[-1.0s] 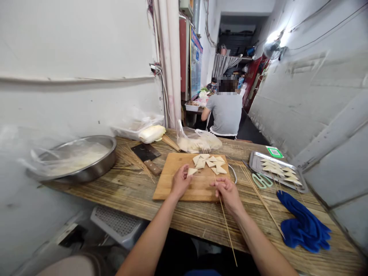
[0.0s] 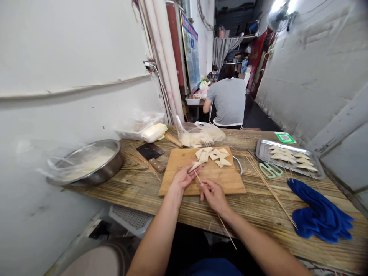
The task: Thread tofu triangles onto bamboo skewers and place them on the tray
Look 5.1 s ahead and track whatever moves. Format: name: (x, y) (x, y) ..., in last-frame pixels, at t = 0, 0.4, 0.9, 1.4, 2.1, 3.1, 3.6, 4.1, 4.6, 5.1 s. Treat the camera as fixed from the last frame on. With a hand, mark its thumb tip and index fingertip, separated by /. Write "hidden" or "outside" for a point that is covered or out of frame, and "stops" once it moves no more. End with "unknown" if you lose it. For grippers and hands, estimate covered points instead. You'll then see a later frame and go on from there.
bamboo skewer: (214, 207) (215, 209) (215, 209) (215, 209) (212, 208) (206, 207) (205, 204) (209, 197) (252, 200) (244, 207)
tofu triangle: (195, 166) (196, 166) (197, 167) (198, 167) (200, 168) (200, 168) (196, 169) (205, 175) (247, 182) (237, 188)
tofu triangle: (219, 163) (219, 163) (219, 163) (219, 163) (219, 163) (219, 163) (219, 163) (219, 163) (215, 163) (211, 163)
left hand: (193, 164)/(194, 163) (194, 164)/(195, 164) (196, 165)/(196, 165) (196, 165)/(196, 165) (198, 167)/(198, 166) (199, 167)/(199, 167) (194, 164)/(195, 164) (204, 170)/(206, 170) (230, 170)/(231, 161) (214, 162)/(214, 159)
right hand: (201, 184)/(196, 182) (203, 184)/(197, 184) (203, 184)/(197, 184) (203, 184)/(197, 184) (202, 182)/(197, 184) (200, 177)/(196, 181) (200, 189)/(196, 193) (206, 184)/(201, 188) (247, 188)/(241, 192) (239, 193)/(233, 198)

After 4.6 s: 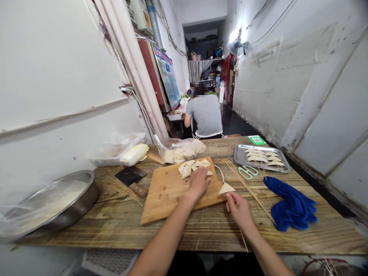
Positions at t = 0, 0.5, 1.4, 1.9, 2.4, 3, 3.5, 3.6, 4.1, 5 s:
bamboo skewer: (232, 205) (226, 214) (204, 220) (205, 224) (203, 225) (202, 223) (201, 222) (201, 222) (200, 223) (197, 222)
tofu triangle: (226, 189) (218, 197) (194, 204) (195, 205) (193, 208) (192, 206) (191, 206) (191, 206) (191, 205) (188, 204)
tofu triangle: (197, 175) (194, 176) (177, 182) (181, 183) stops
left hand: (211, 179)/(210, 171) (195, 175)/(195, 172) (183, 183)/(177, 174) (183, 184)/(183, 179) (178, 182)/(180, 181) stops
right hand: (226, 194)/(223, 199) (219, 201)/(216, 208) (195, 209)/(194, 217) (196, 212)/(194, 218) (194, 214)/(192, 221) (193, 211)/(191, 219) (193, 211)/(192, 220) (193, 211)/(192, 220) (193, 210)/(189, 217) (189, 209)/(187, 217)

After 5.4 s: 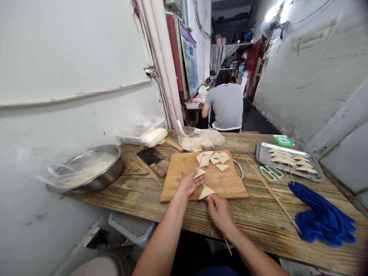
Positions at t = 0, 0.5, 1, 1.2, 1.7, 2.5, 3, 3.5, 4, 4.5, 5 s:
bamboo skewer: (213, 210) (211, 206) (210, 204) (210, 205) (210, 204) (215, 206) (215, 203) (214, 204) (226, 196) (246, 205) (237, 206)
tofu triangle: (206, 192) (205, 190) (204, 188) (204, 189) (206, 193) (211, 196) (211, 193) (209, 191) (221, 183) (241, 189) (230, 192)
tofu triangle: (200, 173) (200, 172) (200, 171) (199, 171) (197, 174) (202, 177) (202, 174) (202, 174) (217, 174) (238, 180) (226, 182)
tofu triangle: (223, 167) (223, 167) (223, 167) (223, 167) (223, 167) (223, 167) (223, 167) (223, 167) (223, 167) (225, 168) (210, 169)
left hand: (198, 171)/(199, 171) (198, 170)/(199, 170) (197, 170)/(199, 168) (196, 169)/(199, 167) (194, 170)/(197, 169) (198, 173)/(201, 173) (198, 171)/(203, 169) (200, 169)/(203, 169) (207, 167)/(209, 165) (228, 171)/(222, 166) (210, 169)/(211, 164)
right hand: (208, 197)/(204, 204) (207, 196)/(204, 202) (207, 195)/(203, 198) (206, 196)/(202, 200) (209, 203)/(204, 200) (215, 207)/(207, 204) (214, 203)/(208, 201) (212, 199)/(208, 208) (224, 190)/(218, 194) (241, 194)/(236, 199) (232, 198)/(229, 205)

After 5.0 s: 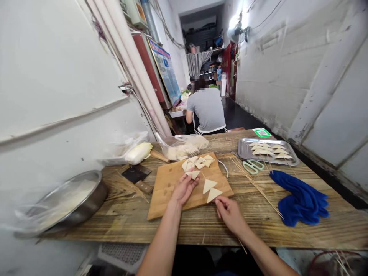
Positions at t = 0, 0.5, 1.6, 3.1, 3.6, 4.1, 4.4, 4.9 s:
bamboo skewer: (221, 207) (204, 212) (203, 216) (202, 215) (202, 214) (203, 211) (205, 209) (215, 206)
tofu triangle: (213, 194) (195, 200) (193, 204) (193, 203) (193, 202) (194, 199) (196, 196) (200, 188)
tofu triangle: (209, 185) (190, 191) (188, 196) (188, 194) (188, 194) (189, 190) (191, 188) (194, 181)
tofu triangle: (193, 175) (179, 176) (182, 181) (186, 183) (187, 183) (186, 182) (188, 179) (189, 173)
left hand: (193, 175)/(194, 170) (181, 178)/(179, 170) (181, 179)/(182, 178) (185, 182)/(186, 181) (186, 182)/(188, 182) (180, 177)/(186, 178) (188, 181)/(190, 178) (185, 179)/(187, 175)
right hand: (216, 200)/(214, 208) (201, 205)/(199, 213) (200, 209)/(198, 218) (199, 208)/(197, 215) (199, 207)/(196, 213) (200, 204)/(197, 211) (201, 202)/(198, 206) (219, 210)/(214, 217)

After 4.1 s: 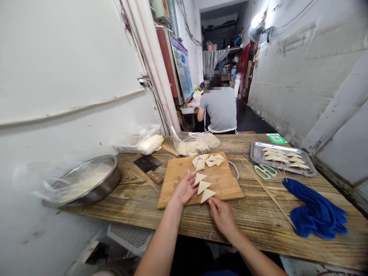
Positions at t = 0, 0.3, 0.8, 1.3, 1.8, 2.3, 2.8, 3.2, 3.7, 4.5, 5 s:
bamboo skewer: (215, 208) (217, 206) (224, 204) (264, 174) (276, 166) (292, 168) stops
tofu triangle: (207, 195) (209, 192) (209, 184) (255, 156) (271, 158) (289, 162) stops
tofu triangle: (203, 186) (204, 183) (203, 177) (251, 151) (268, 153) (287, 157) stops
tofu triangle: (200, 178) (201, 175) (199, 169) (248, 145) (266, 150) (285, 153) stops
bamboo skewer: hidden hidden hidden (272, 190) (272, 190) (272, 190) (272, 190) (272, 187) (238, 197) (232, 203) (243, 201)
tofu triangle: (200, 164) (200, 164) (200, 164) (200, 164) (200, 164) (200, 164) (200, 164) (200, 164) (201, 168) (185, 173) (185, 173)
left hand: (192, 172)/(198, 174) (200, 177)/(202, 175) (196, 175)/(199, 171) (189, 178)/(190, 174) (188, 179)/(190, 175) (188, 179)/(190, 176) (196, 175)/(194, 171) (203, 169)/(198, 162) (201, 173)/(201, 168) (183, 175)/(187, 171) (186, 176)/(183, 169)
right hand: (210, 200)/(206, 207) (212, 199)/(207, 202) (229, 209)/(223, 215) (269, 178)/(263, 183) (272, 168)/(277, 166) (292, 173)/(299, 172) (270, 192)/(272, 196) (271, 190)/(271, 193) (240, 199)/(237, 203) (232, 203)/(228, 203) (243, 198)/(237, 195)

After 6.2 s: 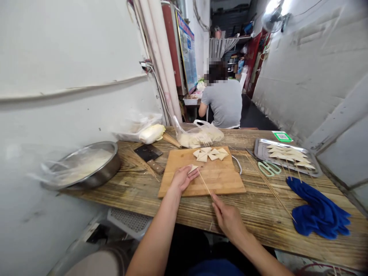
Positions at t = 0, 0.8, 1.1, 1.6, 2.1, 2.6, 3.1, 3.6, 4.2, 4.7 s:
bamboo skewer: (213, 200) (211, 200) (211, 200) (212, 200) (210, 201) (209, 201) (208, 200) (208, 199) (206, 196) (203, 191)
right hand: (215, 204)/(211, 193) (213, 204)/(208, 195) (213, 204)/(208, 195) (213, 204)/(207, 195) (210, 203)/(206, 194) (209, 201)/(204, 193) (208, 199)/(204, 191) (207, 197)/(203, 190) (206, 196)/(202, 188) (203, 191)/(199, 183)

